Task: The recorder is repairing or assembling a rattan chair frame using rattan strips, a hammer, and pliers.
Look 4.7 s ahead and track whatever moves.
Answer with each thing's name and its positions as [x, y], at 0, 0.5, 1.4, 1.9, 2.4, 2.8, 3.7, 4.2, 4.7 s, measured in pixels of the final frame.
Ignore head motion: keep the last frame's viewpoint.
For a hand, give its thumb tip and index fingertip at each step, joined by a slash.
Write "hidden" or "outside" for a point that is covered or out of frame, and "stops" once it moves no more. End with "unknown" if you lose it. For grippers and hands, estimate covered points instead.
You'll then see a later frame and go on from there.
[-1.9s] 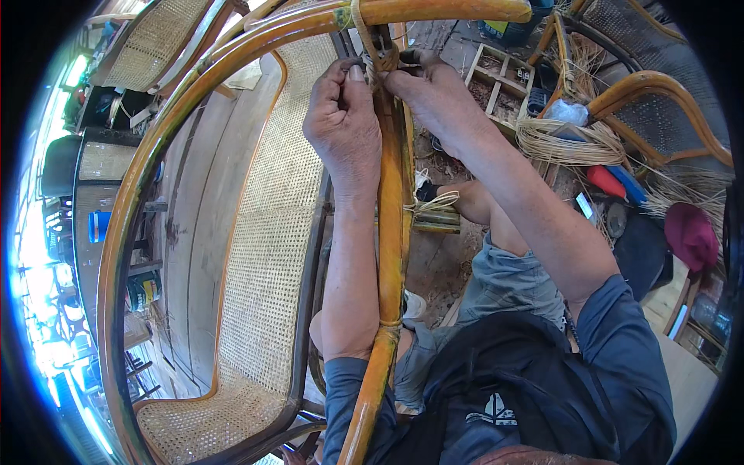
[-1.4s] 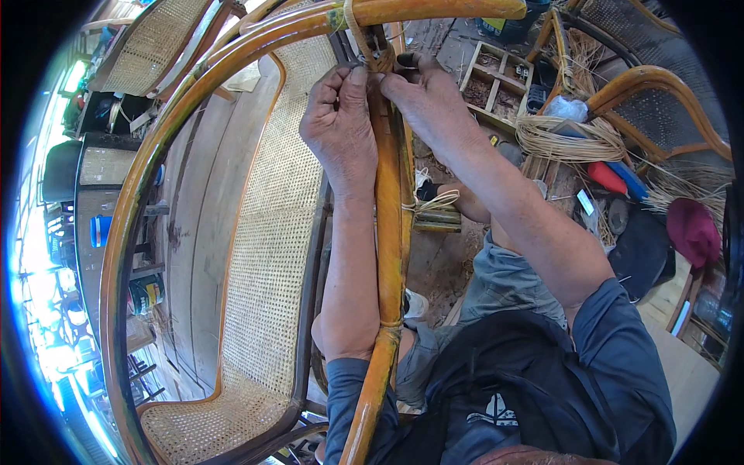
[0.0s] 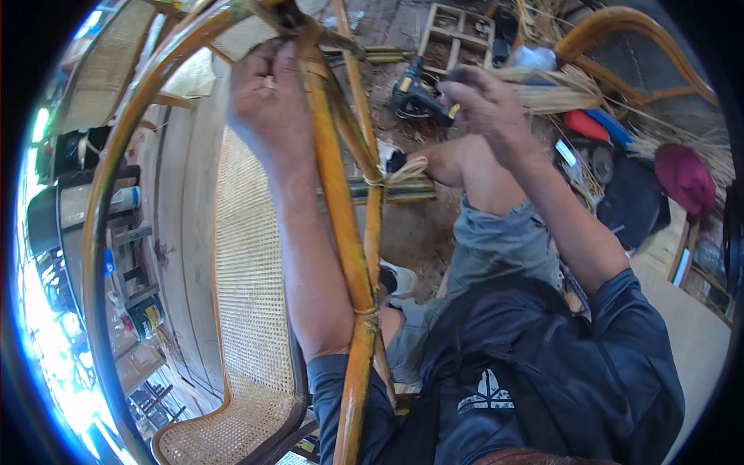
rattan chair frame with woven cane panel: [366, 314] [376, 311] [354, 326] [352, 324] [355, 320] [354, 320] [358, 316] stops
hammer with black handle: hidden hidden [446, 58] [399, 52] [403, 33] [407, 41] [427, 50] [403, 54] [400, 60]
left hand: [289, 49]/[280, 47] [266, 44]/[256, 43] [293, 46]/[286, 41] [292, 44]/[286, 41] [292, 47]/[285, 43] [290, 48]/[280, 45] [297, 60]/[278, 55] [320, 63]/[298, 79] [321, 65]/[302, 77]
right hand: [456, 86]/[450, 80] [552, 238]/[554, 234] [480, 94]/[484, 97] [429, 83]/[446, 71] [426, 81]/[457, 82] [423, 83]/[452, 85] [450, 84]/[452, 72] [420, 95]/[437, 82] [426, 93]/[451, 86]

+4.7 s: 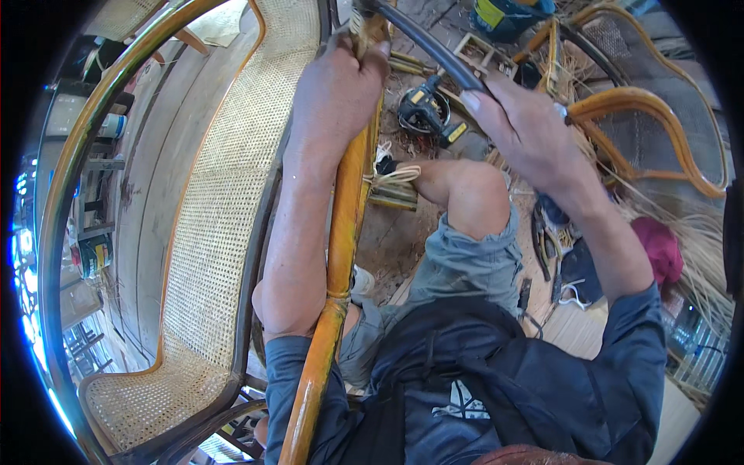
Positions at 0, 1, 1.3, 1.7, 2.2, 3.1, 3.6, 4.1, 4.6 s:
hammer with black handle: [459, 73] [461, 74] [467, 73] [537, 154] [537, 257] [523, 262] hidden hidden hidden
left hand: [380, 49]/[352, 54] [379, 50]/[353, 58] [378, 48]/[352, 57] [371, 42]/[334, 40] [345, 13]/outside [269, 120]/[251, 90] [216, 340]/[222, 323] [336, 366]/[318, 360] outside/[276, 454]
right hand: [471, 108]/[490, 111] [471, 97]/[483, 97] [470, 102]/[479, 101] [533, 174]/[534, 176] [534, 268]/[544, 262] [529, 255]/[538, 246] [469, 160]/[470, 150] [459, 162]/[457, 155] [450, 161]/[447, 152]

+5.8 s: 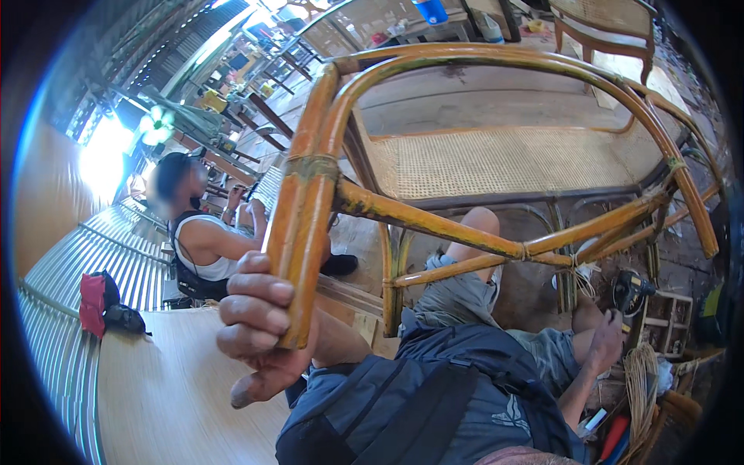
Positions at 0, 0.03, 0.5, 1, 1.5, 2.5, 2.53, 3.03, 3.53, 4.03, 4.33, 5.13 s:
rattan chair frame with woven cane panel: [523, 251] [523, 249] [515, 258] [498, 239] [474, 220] [483, 203] [482, 202] [487, 199] [481, 197] [494, 199] stops
left hand: [233, 406]/[264, 334] [231, 402]/[264, 334] [213, 361]/[236, 320] [173, 249]/[195, 238] [227, 182]/[244, 170] [346, 191]/[355, 184] [345, 191]/[355, 184] [348, 184]/[352, 188] [368, 189]/[351, 180] [407, 218]/[389, 200] [457, 239]/[449, 223] [453, 241]/[450, 225]
right hand: [609, 314]/[614, 313] [606, 312]/[612, 311] [557, 303]/[574, 297] [552, 306]/[566, 304] [553, 284]/[548, 286] [581, 278]/[580, 275] [588, 282]/[589, 279] [615, 313]/[620, 309] [621, 320]/[625, 316] [620, 324]/[623, 319] [597, 338]/[602, 330] [531, 318]/[533, 316]

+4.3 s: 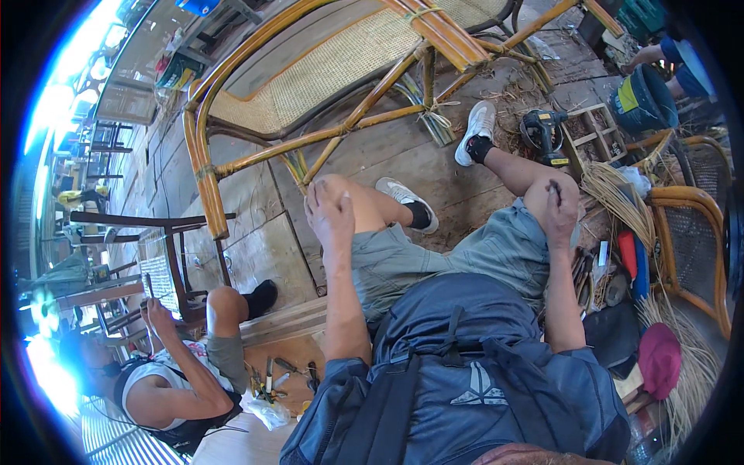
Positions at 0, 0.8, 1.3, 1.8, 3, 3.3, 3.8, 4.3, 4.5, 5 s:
left hand: [339, 195]/[318, 184] [335, 199]/[321, 185] [416, 84]/[398, 60] [435, 67]/[414, 42] [226, 195]/[206, 187] [226, 204]/[202, 198] [215, 233]/[198, 233] [300, 222]/[297, 218] [315, 220]/[313, 216] [304, 219]/[317, 219]
right hand: [555, 190]/[555, 179] [473, 214]/[473, 211] [479, 212]/[478, 210] [479, 215]/[477, 212] [476, 209]/[475, 205] [474, 209]/[474, 206] [476, 192]/[471, 193] [474, 171]/[470, 176] [472, 179]/[471, 180] [470, 182]/[468, 182]

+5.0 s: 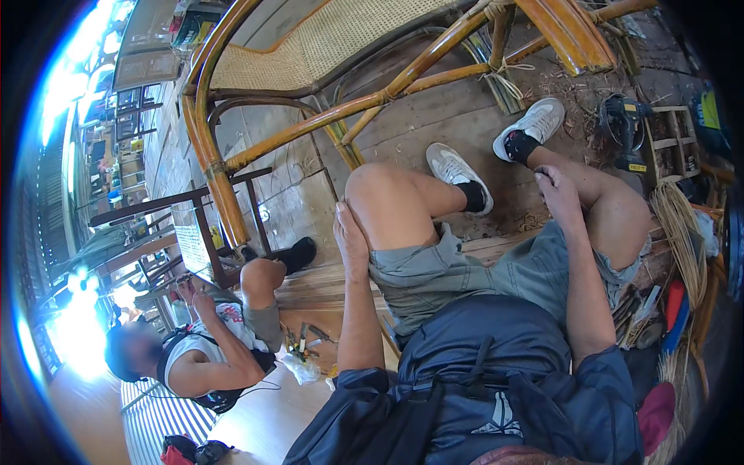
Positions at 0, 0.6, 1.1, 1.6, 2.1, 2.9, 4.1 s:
rattan chair frame with woven cane panel: [387, 93] [387, 93] [387, 93] [414, 122] [412, 143] [334, 40] [353, 51]
left hand: [339, 203]/[355, 197] [339, 204]/[359, 201] [376, 202]/[379, 199] [377, 183]/[359, 183] [368, 177]/[366, 179] [320, 200]/[323, 209] [342, 264]/[339, 266]
right hand: [539, 175]/[537, 173] [536, 181]/[535, 177] [533, 161]/[530, 163] [540, 100]/[544, 94] [525, 107]/[532, 93] [550, 78]/[564, 94] [609, 121]/[624, 126]

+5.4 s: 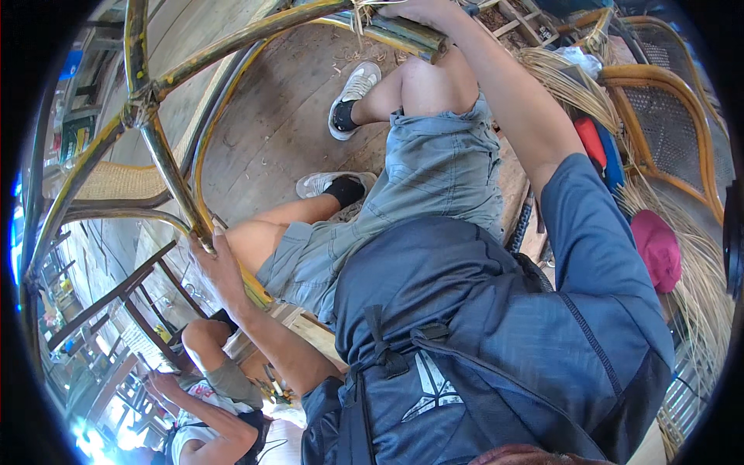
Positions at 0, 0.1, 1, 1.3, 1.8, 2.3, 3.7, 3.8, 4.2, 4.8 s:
rattan chair frame with woven cane panel: [141, 107] [137, 112] [147, 110] [166, 103] [149, 101] [148, 106] [141, 105] [145, 102] [146, 108] [145, 118]
hammer with black handle: [522, 227] [522, 227] [522, 227] [522, 227] [522, 227] [522, 227] [522, 227] [522, 227] [538, 195] [547, 210]
knife with dark handle: hidden hidden hidden hidden hidden [548, 242] [532, 238] [536, 239] [510, 239] hidden
left hand: [214, 233]/[192, 233] [211, 233]/[189, 233] [196, 202]/[189, 197] [187, 189]/[185, 190] [146, 127]/[160, 120] [148, 113]/[155, 109] [161, 104]/[165, 121] [164, 102]/[167, 119] [166, 105]/[171, 129] [166, 116]/[168, 136]
right hand: [381, 12]/[373, 1] [377, 18]/[374, 7] [381, 21]/[387, 9] [385, 23]/[391, 13] [438, 24]/[439, 9] [556, 183]/[560, 184] [526, 239]/[530, 247] [511, 241]/[518, 247] [528, 239]/[536, 231] [495, 154]/[503, 139]

